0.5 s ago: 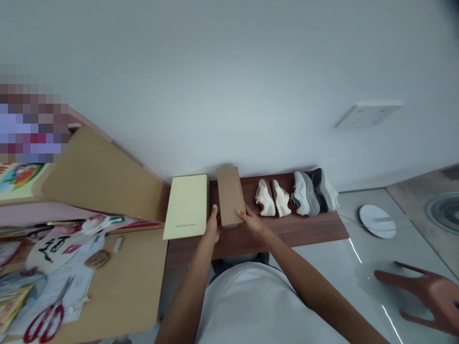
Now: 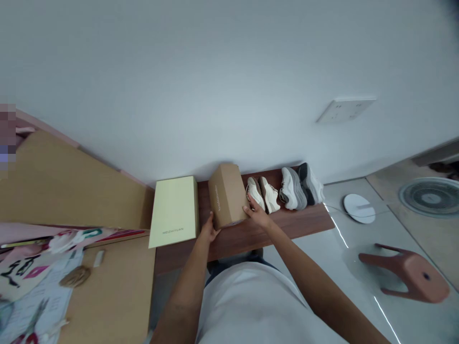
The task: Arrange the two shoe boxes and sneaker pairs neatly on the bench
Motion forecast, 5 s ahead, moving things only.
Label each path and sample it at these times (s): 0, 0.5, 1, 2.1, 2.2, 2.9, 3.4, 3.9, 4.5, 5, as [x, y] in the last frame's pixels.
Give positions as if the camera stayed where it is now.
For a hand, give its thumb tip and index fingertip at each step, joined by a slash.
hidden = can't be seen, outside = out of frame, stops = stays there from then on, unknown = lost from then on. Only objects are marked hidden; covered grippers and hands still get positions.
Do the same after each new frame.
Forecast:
brown cardboard shoe box: [227, 194] [225, 193] [220, 197] [219, 196] stops
left hand: [212, 211]/[217, 213] [213, 213]/[212, 212] [207, 214]/[203, 210] [208, 213]/[202, 208] [209, 214]/[200, 209] [257, 214]/[253, 206] [256, 211]/[258, 205] [257, 206]/[258, 202] [254, 205]/[255, 203] [285, 209]/[283, 200]
right hand: [242, 206]/[245, 193] [248, 200]/[246, 193] [236, 209]/[239, 200] [234, 205]/[236, 201] [234, 205]/[237, 201] [271, 210]/[271, 204] [274, 207]/[272, 204] [270, 208]/[268, 206] [266, 206]/[263, 203] [315, 194]/[320, 189]

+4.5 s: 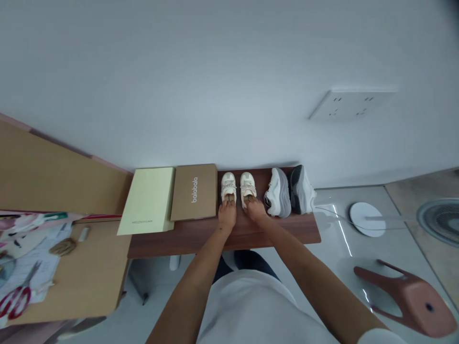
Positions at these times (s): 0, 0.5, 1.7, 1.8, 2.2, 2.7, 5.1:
pale yellow shoe box: [148, 200] [148, 200] [148, 200] [148, 200] [148, 200] [148, 200] [128, 214]
white and grey sneaker: [278, 192] [278, 192] [270, 186] [270, 186] [269, 186] [270, 185] [270, 190]
white and grey sneaker: [302, 189] [303, 189] [295, 187] [295, 187] [291, 186] [291, 186] [291, 190]
left hand: [232, 207]/[235, 204] [264, 216]/[265, 206] [277, 212]/[277, 210] [276, 211]/[277, 208] [278, 211]/[279, 209] [278, 209]/[279, 207] [125, 257]/[118, 237]
right hand: [245, 209]/[244, 205] [303, 204]/[310, 199] [298, 212]/[295, 209] [298, 211]/[295, 208] [296, 210]/[292, 207] [295, 209]/[291, 206] [149, 224]/[139, 232]

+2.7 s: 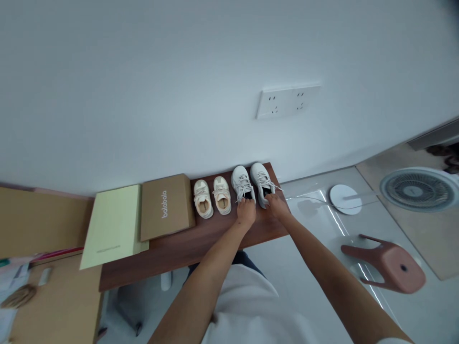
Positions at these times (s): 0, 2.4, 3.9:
pale yellow shoe box: [113, 225] [84, 247] [99, 233]
left hand: [251, 208]/[253, 206] [84, 296]/[72, 276] [124, 266]/[116, 243]
right hand: [268, 206]/[265, 203] [112, 253]/[103, 264] [172, 228]/[191, 213]

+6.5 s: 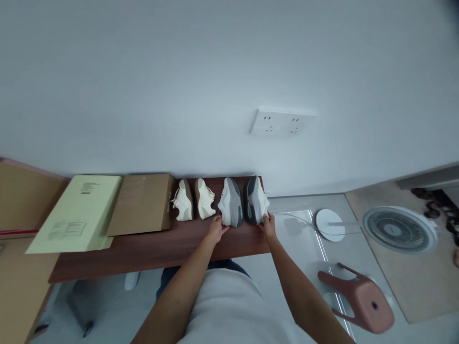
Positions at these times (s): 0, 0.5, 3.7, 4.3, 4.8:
pale yellow shoe box: [77, 213] [77, 213] [85, 214] [66, 223] [61, 223]
white and grey sneaker: [230, 203] hidden [203, 212] stops
white and grey sneaker: [256, 201] [256, 201] [220, 211] stops
right hand: [266, 214]/[265, 212] [265, 223]/[274, 217] [95, 227]/[114, 219] [85, 231]/[108, 223] [72, 234]/[111, 216]

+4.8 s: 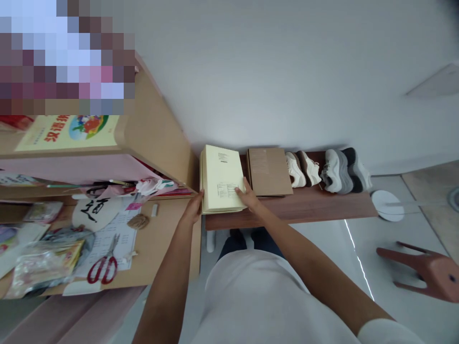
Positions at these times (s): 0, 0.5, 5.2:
left hand: [205, 189]/[209, 191] [208, 186]/[209, 185] [259, 175]/[253, 173]
right hand: [235, 186]/[243, 178] [230, 185]/[237, 180] [283, 178]/[286, 169]

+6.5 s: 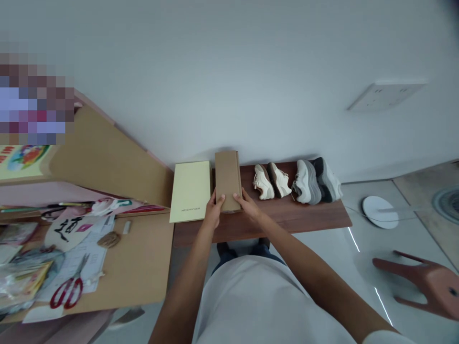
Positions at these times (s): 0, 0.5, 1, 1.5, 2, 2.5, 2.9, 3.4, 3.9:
brown cardboard shoe box: [228, 180] [231, 183] [238, 183] [238, 179] [234, 182] stops
left hand: [224, 195]/[219, 187] [225, 196]/[222, 190] [222, 202]/[226, 204] [223, 199]/[221, 199] [219, 200]/[214, 198] [221, 200]/[217, 197] [223, 201]/[218, 198] [226, 202]/[215, 198] [272, 210]/[264, 198]

